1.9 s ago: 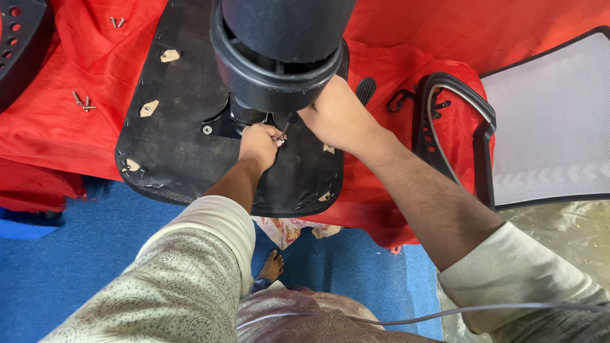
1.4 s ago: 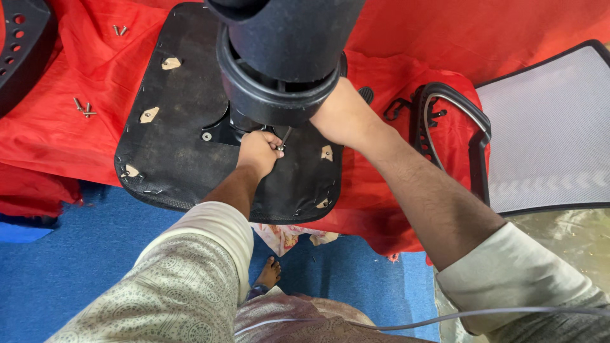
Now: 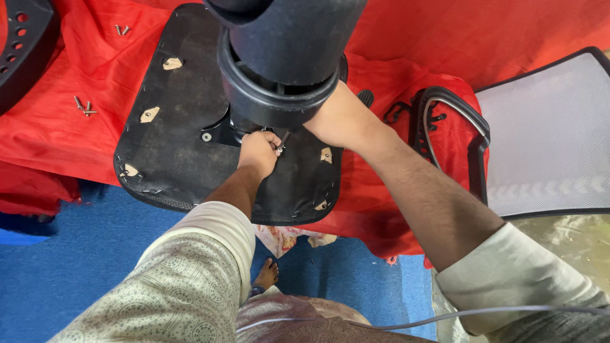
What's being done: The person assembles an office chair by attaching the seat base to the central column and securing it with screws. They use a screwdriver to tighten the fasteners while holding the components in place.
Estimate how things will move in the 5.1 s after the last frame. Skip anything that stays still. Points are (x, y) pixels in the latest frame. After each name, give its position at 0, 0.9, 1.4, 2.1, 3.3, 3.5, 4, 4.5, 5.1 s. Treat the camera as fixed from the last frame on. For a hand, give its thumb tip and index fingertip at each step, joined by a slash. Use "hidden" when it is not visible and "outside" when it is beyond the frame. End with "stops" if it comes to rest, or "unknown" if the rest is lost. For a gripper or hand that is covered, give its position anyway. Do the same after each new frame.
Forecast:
black-handled screwdriver: (287, 134) (288, 134) (293, 128) (292, 119) (292, 119) (293, 119) (291, 120) stops
right hand: (302, 101)/(302, 104) (292, 99)/(292, 103) (293, 103)/(293, 94) (294, 96)/(298, 84) (289, 100)/(296, 91) (292, 101)/(292, 81) (290, 106)/(287, 83) (285, 106)/(289, 89) (289, 107)/(292, 95)

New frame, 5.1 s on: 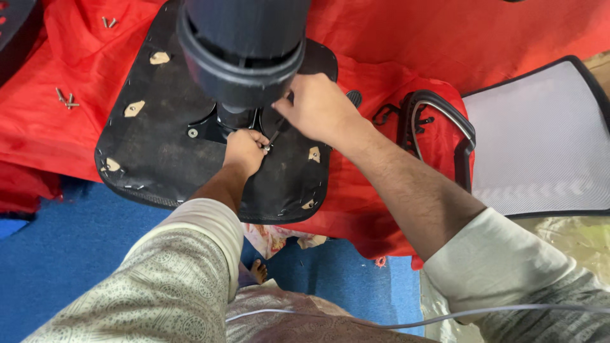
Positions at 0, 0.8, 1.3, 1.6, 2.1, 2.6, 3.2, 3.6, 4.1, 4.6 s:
black-handled screwdriver: (281, 122) (280, 123) (279, 124) (284, 131) (285, 133) (276, 135) (281, 125) stops
left hand: (265, 151)/(267, 143) (267, 146)/(261, 130) (261, 149)/(264, 144) stops
right hand: (282, 107)/(286, 96) (278, 104)/(274, 101) (277, 108)/(276, 89) (285, 114)/(292, 97) (286, 117)/(288, 96) (275, 113)/(273, 100) (280, 108)/(282, 88) (283, 115)/(284, 92) stops

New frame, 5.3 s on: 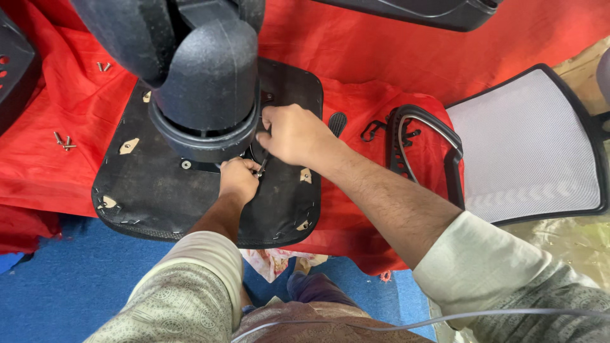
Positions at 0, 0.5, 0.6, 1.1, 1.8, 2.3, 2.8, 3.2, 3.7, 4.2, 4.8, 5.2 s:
right hand: (264, 137)/(272, 129) (268, 139)/(277, 132) (267, 144)/(276, 129) (269, 147)/(278, 129) (274, 146)/(275, 122) (274, 143)/(277, 122) (271, 141)/(280, 120) (275, 138)/(280, 127) (275, 137)/(280, 121) (270, 138)/(275, 119) stops

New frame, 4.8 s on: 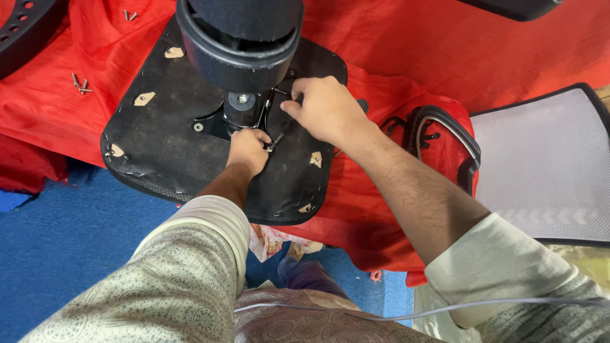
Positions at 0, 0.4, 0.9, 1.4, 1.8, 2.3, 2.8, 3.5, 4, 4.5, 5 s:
right hand: (289, 111)/(301, 106) (289, 112)/(299, 99) (282, 111)/(292, 101) (284, 111)/(295, 102) (289, 110)/(296, 95) (285, 107)/(290, 86) (283, 107)/(286, 88) (282, 106)/(291, 101) (285, 108)/(287, 92) (289, 106)/(291, 91) (285, 105)/(296, 98)

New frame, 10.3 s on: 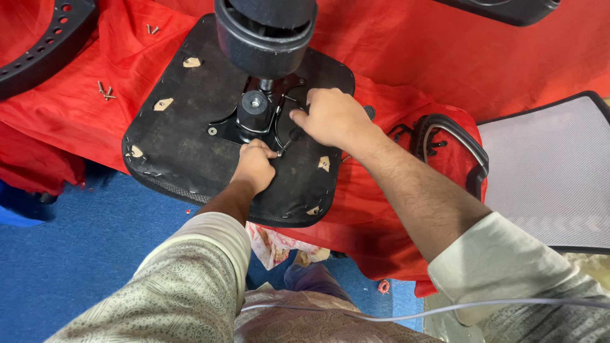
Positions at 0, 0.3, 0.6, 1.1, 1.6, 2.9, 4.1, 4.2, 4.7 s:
right hand: (298, 118)/(314, 113) (299, 118)/(309, 105) (297, 123)/(310, 104) (297, 120)/(310, 108) (298, 118)/(314, 111) (300, 128)/(310, 109) (298, 132)/(308, 112) (300, 136)/(303, 108) (299, 134)/(303, 117)

